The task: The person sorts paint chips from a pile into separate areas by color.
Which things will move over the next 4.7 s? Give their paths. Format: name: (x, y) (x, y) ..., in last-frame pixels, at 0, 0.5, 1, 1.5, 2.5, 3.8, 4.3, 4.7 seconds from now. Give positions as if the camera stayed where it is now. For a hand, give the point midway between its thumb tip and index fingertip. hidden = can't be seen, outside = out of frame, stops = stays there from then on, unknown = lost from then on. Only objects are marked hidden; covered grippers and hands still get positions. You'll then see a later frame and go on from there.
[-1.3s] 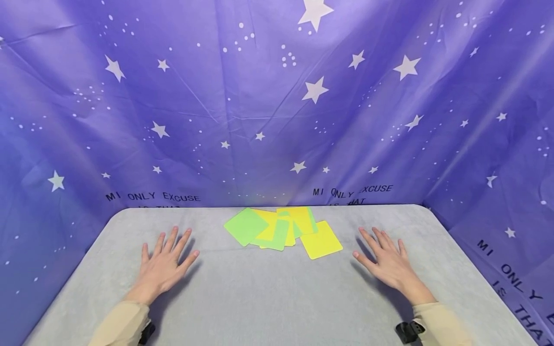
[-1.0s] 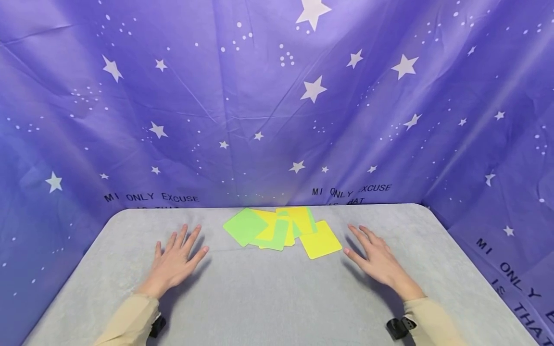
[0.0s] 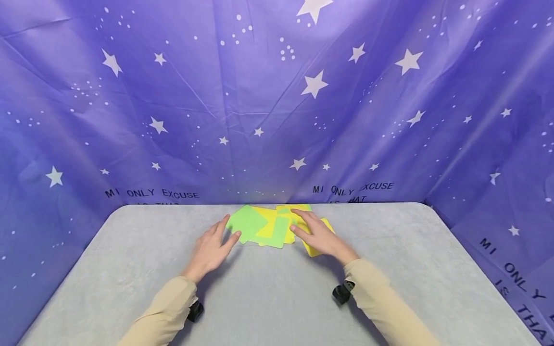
green paint chip: (247, 224) (247, 224) (247, 224) (246, 223) (248, 224) (281, 242) (286, 262) (279, 273)
left hand: (235, 224) (239, 226) (238, 229) (232, 227) (235, 227) (265, 243) (272, 261) (264, 270)
right hand: (295, 219) (271, 220) (259, 218) (258, 215) (266, 218) (297, 238) (304, 259) (297, 271)

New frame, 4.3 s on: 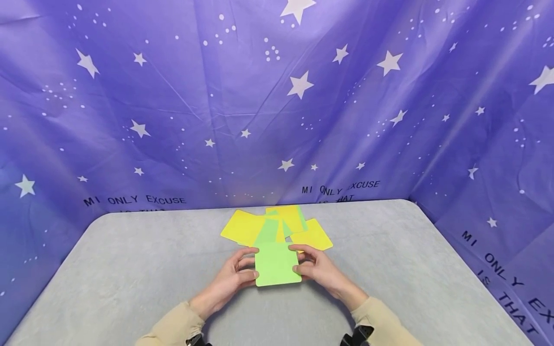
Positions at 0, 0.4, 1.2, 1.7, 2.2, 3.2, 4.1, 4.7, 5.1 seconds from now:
green paint chip: (277, 264) (270, 275) (222, 286) (212, 283) stops
left hand: (262, 264) (255, 273) (205, 283) (197, 283) (199, 283) (211, 264) (231, 241) (234, 237) (232, 235)
right hand: (295, 260) (288, 273) (240, 284) (233, 280) (232, 282) (253, 247) (258, 219) stops

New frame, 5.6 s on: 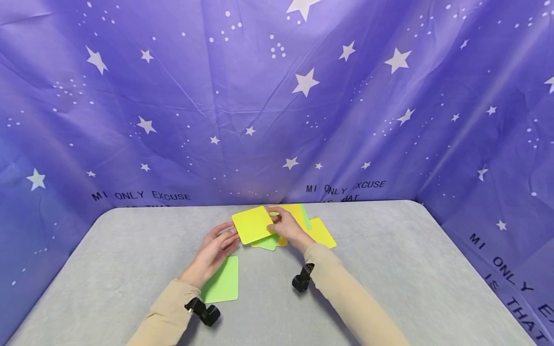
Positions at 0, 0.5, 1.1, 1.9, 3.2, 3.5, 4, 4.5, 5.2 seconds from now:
yellow paint chip: (253, 225) (264, 231) (278, 240) (305, 263) (320, 278) stops
left hand: (237, 230) (247, 233) (264, 243) (290, 267) (309, 283) (309, 284) (308, 279) (298, 267) (262, 238)
right hand: (270, 220) (279, 229) (294, 240) (322, 260) (337, 279) (338, 279) (338, 280) (332, 270) (310, 256)

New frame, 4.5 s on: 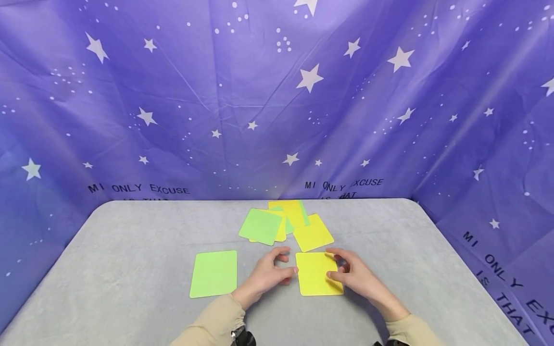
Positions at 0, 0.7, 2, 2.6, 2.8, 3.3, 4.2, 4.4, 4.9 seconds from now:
green paint chip: (261, 227) (261, 227) (264, 227) (266, 230) (266, 232) (264, 233) (263, 238) (260, 240) (253, 248)
left hand: (298, 262) (262, 234) (247, 220) (252, 224) (252, 226) (250, 230) (246, 235) (243, 239) (236, 246)
right hand: (331, 265) (309, 251) (284, 231) (285, 230) (285, 230) (283, 233) (280, 237) (277, 240) (271, 245)

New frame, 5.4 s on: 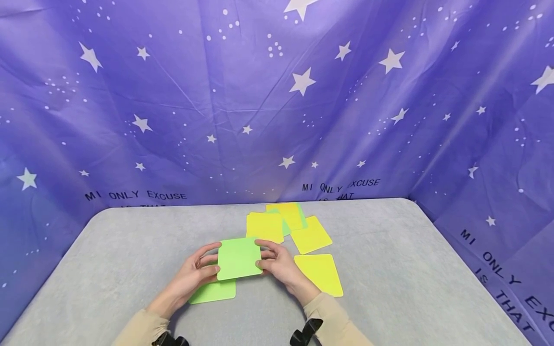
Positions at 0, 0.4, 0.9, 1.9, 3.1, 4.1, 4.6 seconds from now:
green paint chip: (239, 259) (230, 265) (219, 277) (211, 280) stops
left hand: (223, 257) (214, 264) (203, 275) (194, 275) (221, 260) (246, 243) (247, 237)
right hand: (258, 255) (250, 261) (238, 273) (231, 277) (263, 258) (287, 240) (288, 234)

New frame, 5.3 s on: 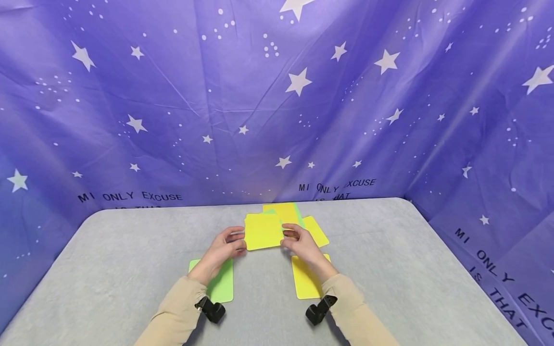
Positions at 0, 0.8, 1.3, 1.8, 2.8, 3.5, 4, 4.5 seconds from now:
yellow paint chip: (264, 233) (270, 242) (282, 248) (292, 252) (311, 269) (312, 275) stops
left hand: (247, 239) (256, 245) (267, 250) (277, 253) (297, 272) (299, 277) (298, 276) (291, 272)
right hand: (285, 236) (289, 242) (296, 245) (306, 249) (326, 267) (327, 271) (326, 274) (326, 268)

